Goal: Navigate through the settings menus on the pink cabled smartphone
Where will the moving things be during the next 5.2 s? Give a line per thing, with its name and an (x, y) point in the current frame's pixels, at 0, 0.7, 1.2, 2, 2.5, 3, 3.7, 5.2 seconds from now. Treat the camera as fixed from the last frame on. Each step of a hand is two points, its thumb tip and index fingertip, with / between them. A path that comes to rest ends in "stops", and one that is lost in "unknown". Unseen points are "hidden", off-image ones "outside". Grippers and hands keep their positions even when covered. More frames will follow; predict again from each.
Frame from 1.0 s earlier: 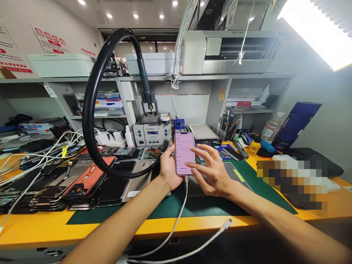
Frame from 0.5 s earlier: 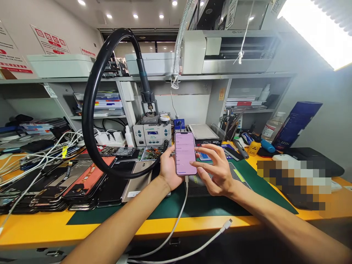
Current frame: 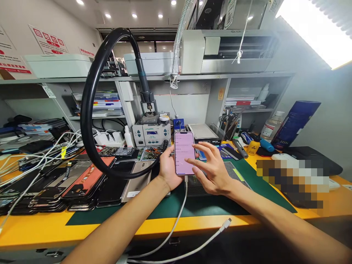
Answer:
right hand: (195, 168)/(187, 161) (201, 161)/(191, 156) (201, 161)/(191, 155) (197, 173)/(189, 172) (196, 176)/(188, 176) (199, 173)/(190, 171) (189, 173)/(182, 159) (199, 155)/(191, 145)

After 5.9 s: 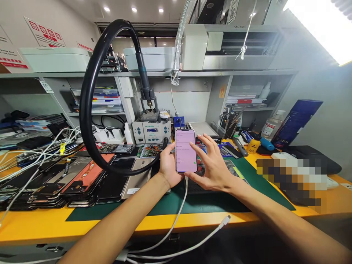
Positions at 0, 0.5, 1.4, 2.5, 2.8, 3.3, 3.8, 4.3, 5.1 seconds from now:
right hand: (187, 172)/(189, 144) (189, 165)/(188, 152) (191, 159)/(189, 152) (195, 174)/(185, 173) (195, 164)/(186, 162) (196, 159)/(187, 155) (197, 158)/(187, 152) (197, 155)/(195, 139) (202, 154)/(199, 141)

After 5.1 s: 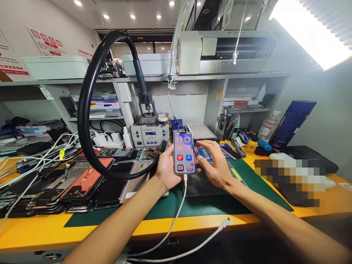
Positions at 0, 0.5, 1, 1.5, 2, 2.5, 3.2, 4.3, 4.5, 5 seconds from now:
pink smartphone with white charging cable: (184, 153) (186, 151) (189, 152) (196, 153) (191, 153) stops
left hand: (176, 144)/(194, 145) (178, 142)/(199, 147) (181, 143)/(200, 147) (183, 140)/(202, 147) (182, 144)/(200, 149) (189, 150)/(199, 152) (191, 172)/(200, 154) (180, 146)/(199, 149) stops
right hand: (199, 157)/(196, 144) (192, 167)/(189, 150) (203, 165)/(191, 150) (205, 159)/(194, 148) (198, 172)/(188, 149) (197, 173)/(188, 151) (196, 168)/(190, 153) (193, 172)/(188, 150) (191, 172)/(189, 150) (193, 154)/(192, 152)

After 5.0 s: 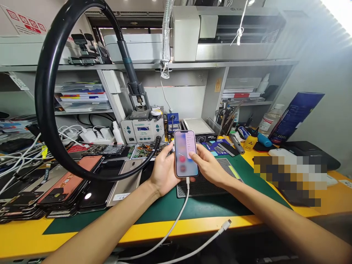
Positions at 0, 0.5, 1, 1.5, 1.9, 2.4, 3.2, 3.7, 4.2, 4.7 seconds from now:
right hand: (187, 152)/(187, 149) (193, 158)/(188, 151) (193, 157)/(186, 148) (186, 156)/(185, 149) (194, 162)/(186, 148) (191, 155)/(187, 149) (185, 157)/(186, 152) (187, 156)/(186, 151) (195, 162)/(189, 153) (184, 165)/(184, 150)

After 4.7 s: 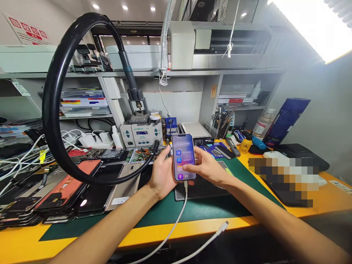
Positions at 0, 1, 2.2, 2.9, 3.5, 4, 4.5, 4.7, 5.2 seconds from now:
pink smartphone with white charging cable: (184, 157) (185, 158) (190, 163) (192, 165) (193, 167) (187, 159) (181, 155) stops
left hand: (171, 147)/(192, 150) (184, 156)/(191, 154) (180, 150)/(200, 159) (182, 151)/(201, 160) (193, 167)/(199, 167) (184, 152)/(195, 156) (169, 143)/(191, 149) stops
right hand: (182, 167)/(182, 153) (184, 158)/(183, 154) (202, 141)/(199, 151) (199, 143)/(203, 153) (201, 150)/(194, 144) (197, 153)/(192, 150) (185, 174)/(181, 162) (187, 153)/(181, 160) (186, 155)/(181, 161)

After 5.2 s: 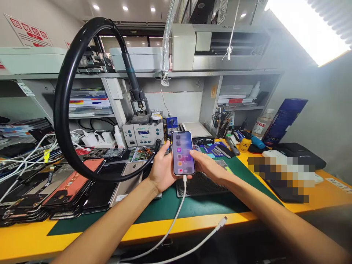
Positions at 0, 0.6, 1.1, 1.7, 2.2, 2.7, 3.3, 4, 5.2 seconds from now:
right hand: (187, 153)/(182, 159) (189, 174)/(183, 161) (189, 166)/(183, 159) (180, 169)/(181, 158) (180, 170)/(181, 155) (188, 162)/(185, 160) (198, 150)/(195, 137) (194, 152)/(188, 138) (200, 155)/(190, 155)

